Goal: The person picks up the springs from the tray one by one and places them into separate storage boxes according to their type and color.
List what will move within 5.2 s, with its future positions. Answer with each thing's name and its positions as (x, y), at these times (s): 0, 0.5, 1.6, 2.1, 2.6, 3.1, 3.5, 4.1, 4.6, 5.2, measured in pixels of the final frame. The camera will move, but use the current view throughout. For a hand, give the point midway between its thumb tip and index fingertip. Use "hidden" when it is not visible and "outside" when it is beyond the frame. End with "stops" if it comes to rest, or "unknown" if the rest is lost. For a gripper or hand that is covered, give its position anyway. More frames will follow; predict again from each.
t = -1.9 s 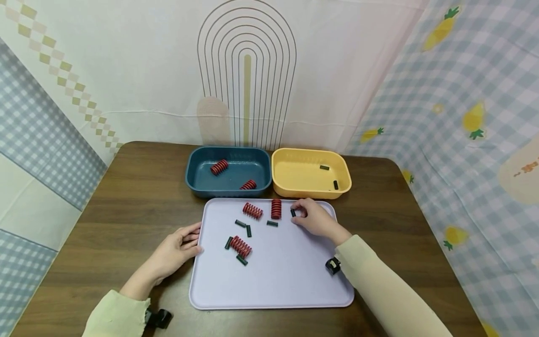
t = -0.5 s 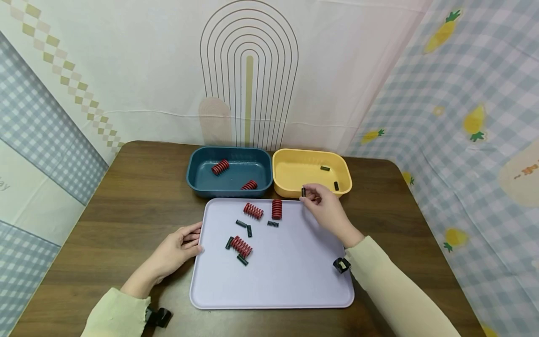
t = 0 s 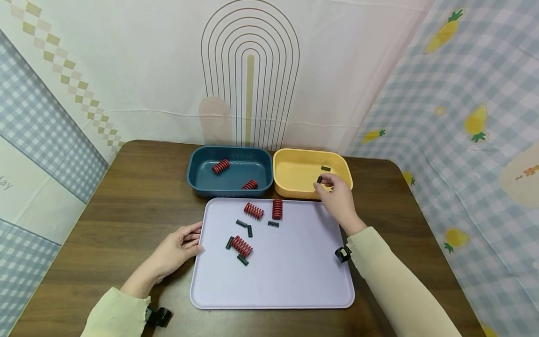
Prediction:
small dark green spring: (319, 180) (322, 181) hidden (329, 189) stops
large red spring: (277, 209) (277, 209) (277, 209) (277, 209) (277, 209) (278, 209) (278, 209) (279, 212) (272, 205) (253, 179)
right hand: (318, 180) (321, 181) (306, 187) (285, 206) (282, 207) (279, 207) (279, 209) (280, 211) (272, 206) (253, 179)

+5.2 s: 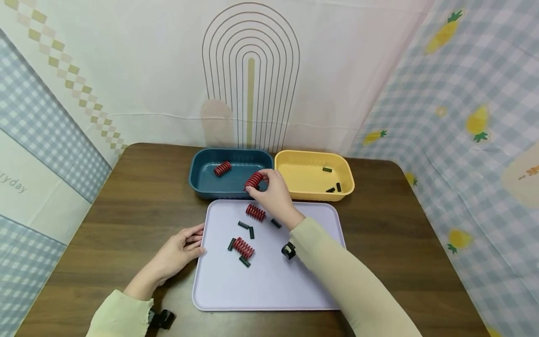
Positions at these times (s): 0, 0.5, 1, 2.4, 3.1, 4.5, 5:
large red spring: (254, 181) (250, 177) (249, 178) (234, 175) stops
small dark green spring: (276, 223) (276, 223) (276, 223) (276, 223) (276, 223) (276, 215) (287, 196)
right hand: (255, 180) (250, 177) (249, 179) (278, 205) (278, 224) (281, 218) (287, 198)

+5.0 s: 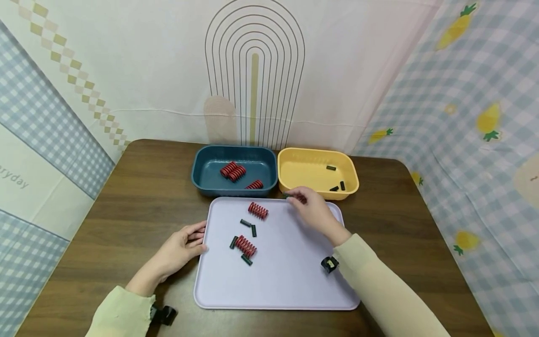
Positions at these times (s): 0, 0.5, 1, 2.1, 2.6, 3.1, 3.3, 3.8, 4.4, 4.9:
small dark green spring: (291, 195) (310, 177) (314, 179) hidden hidden (311, 189) stops
right hand: (290, 197) (313, 179) (316, 180) (310, 174) (286, 184) (269, 201) (265, 207) (264, 212) (263, 215) (265, 207)

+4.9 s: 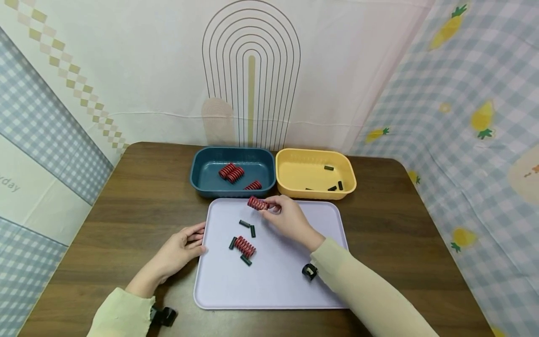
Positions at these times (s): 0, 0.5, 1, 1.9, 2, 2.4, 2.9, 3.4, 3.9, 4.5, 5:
large red spring: (258, 204) (256, 185) (248, 176) (250, 180) (250, 180) (244, 177) (257, 167) stops
right hand: (264, 207) (259, 188) (253, 180) (252, 179) (252, 179) (253, 176) (251, 192) (256, 218) (255, 227) stops

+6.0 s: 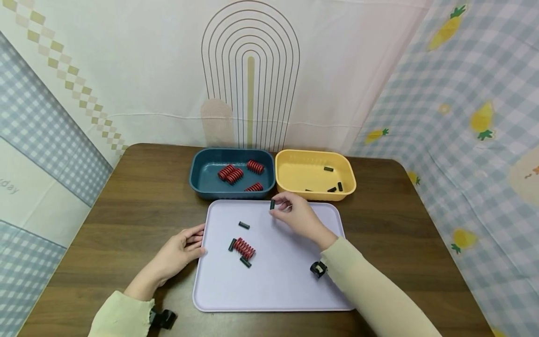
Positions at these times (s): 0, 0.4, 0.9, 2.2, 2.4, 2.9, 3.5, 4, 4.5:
small dark green spring: (272, 204) (299, 186) (312, 185) (312, 185) (312, 185) hidden hidden hidden hidden
right hand: (274, 206) (299, 188) (312, 186) (289, 193) (277, 202) (252, 220) (247, 226) stops

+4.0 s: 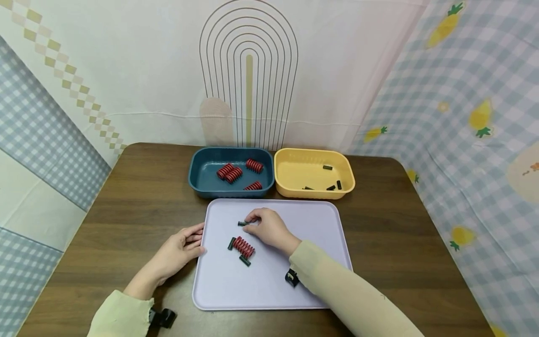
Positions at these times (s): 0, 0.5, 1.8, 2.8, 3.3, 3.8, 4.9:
small dark green spring: (243, 224) (243, 223) (281, 198) (305, 178) (305, 178) (305, 180) (303, 173)
right hand: (247, 225) (247, 225) (282, 197) (309, 182) (309, 181) (308, 181) (267, 203)

